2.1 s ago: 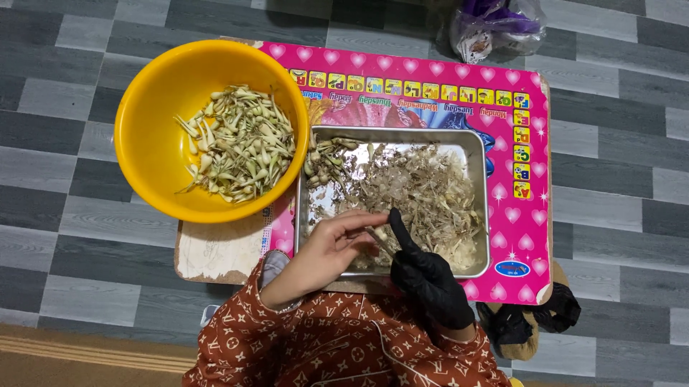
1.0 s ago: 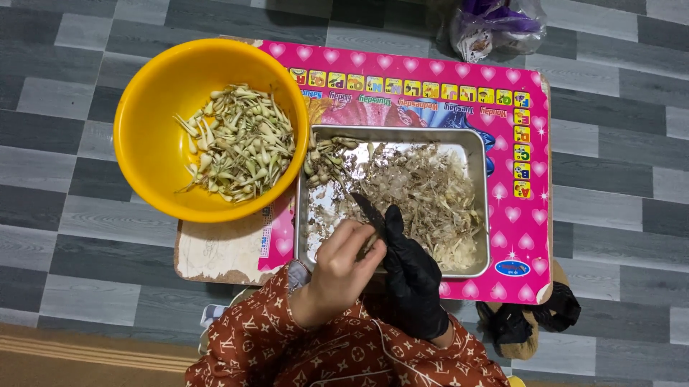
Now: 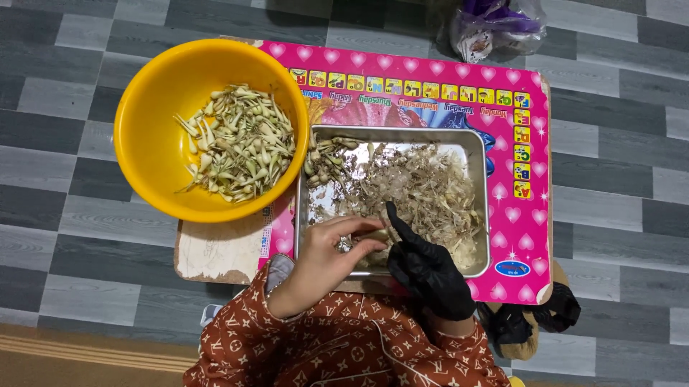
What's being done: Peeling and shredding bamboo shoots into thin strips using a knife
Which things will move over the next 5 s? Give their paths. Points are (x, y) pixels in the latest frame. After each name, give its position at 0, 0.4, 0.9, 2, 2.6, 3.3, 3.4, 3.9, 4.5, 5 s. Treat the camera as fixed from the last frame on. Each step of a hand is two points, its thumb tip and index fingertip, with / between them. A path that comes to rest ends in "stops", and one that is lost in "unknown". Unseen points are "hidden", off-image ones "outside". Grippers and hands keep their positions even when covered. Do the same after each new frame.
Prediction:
small knife with yellow handle: (393, 234) (388, 245) (377, 215) (380, 211) (377, 220) (373, 224) (373, 217) (380, 212) (385, 208) (384, 206)
left hand: (379, 244)/(382, 228) (375, 249)/(380, 235) (385, 245)/(379, 233) (385, 237)/(388, 237) (382, 244)/(377, 237) (380, 245)/(372, 240) (383, 243)/(377, 240) (386, 243)/(383, 238) (395, 241)/(389, 234) (392, 240)/(393, 234)
right hand: (403, 253)/(394, 227) (406, 257)/(386, 232) (393, 249)/(390, 225) (394, 243)/(394, 222) (392, 246)/(387, 222) (386, 250)/(379, 223) (386, 248)/(383, 221) (393, 243)/(391, 220) (401, 239)/(397, 222) (399, 238)/(399, 219)

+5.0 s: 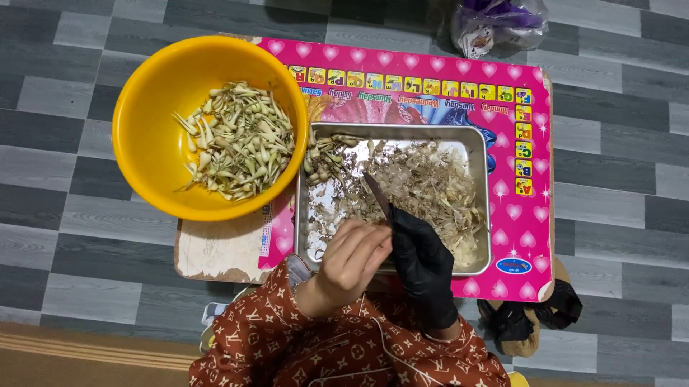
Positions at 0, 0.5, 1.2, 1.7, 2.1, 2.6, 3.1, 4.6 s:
small knife with yellow handle: (383, 204) (419, 208) (421, 225) (444, 234) (402, 260) (395, 257) (380, 231) (396, 227)
small pale bulb shoot: hidden (379, 226) (375, 236) (388, 248) (387, 252) hidden hidden (379, 223)
left hand: (391, 238)/(393, 232) (385, 234)/(386, 215) (381, 242)/(390, 219) (382, 254)/(409, 246) (377, 254)/(388, 224) (358, 260)/(385, 232) (381, 254)/(384, 245) (369, 229)/(382, 218)
right hand: (398, 236)/(399, 217) (395, 236)/(394, 216) (404, 205)/(402, 189) (420, 262)/(412, 233) (411, 272)/(405, 253) (410, 270)/(396, 233) (388, 263)/(384, 220) (402, 249)/(386, 222)

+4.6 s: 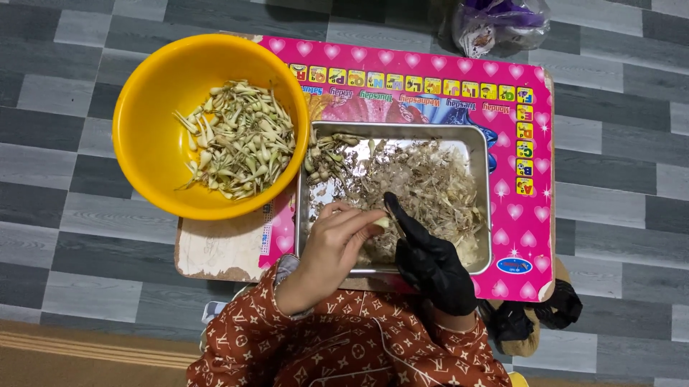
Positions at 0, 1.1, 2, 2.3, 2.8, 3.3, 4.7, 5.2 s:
small knife with yellow handle: (397, 226) (378, 208) (401, 231) (386, 245) (392, 244) (384, 248) (413, 219) (412, 221)
left hand: (370, 227)/(383, 216) (385, 230)/(383, 219) (372, 211)/(388, 202) (375, 221)/(388, 209) (374, 226)/(391, 216) (373, 229)/(388, 215) (326, 177)/(339, 164) (320, 179)/(323, 174)
right hand: (404, 247)/(388, 220) (404, 238)/(406, 218) (405, 252)/(397, 221) (397, 266)/(384, 238) (399, 263)/(383, 235) (396, 269)/(382, 239) (416, 239)/(394, 227) (415, 242)/(392, 227)

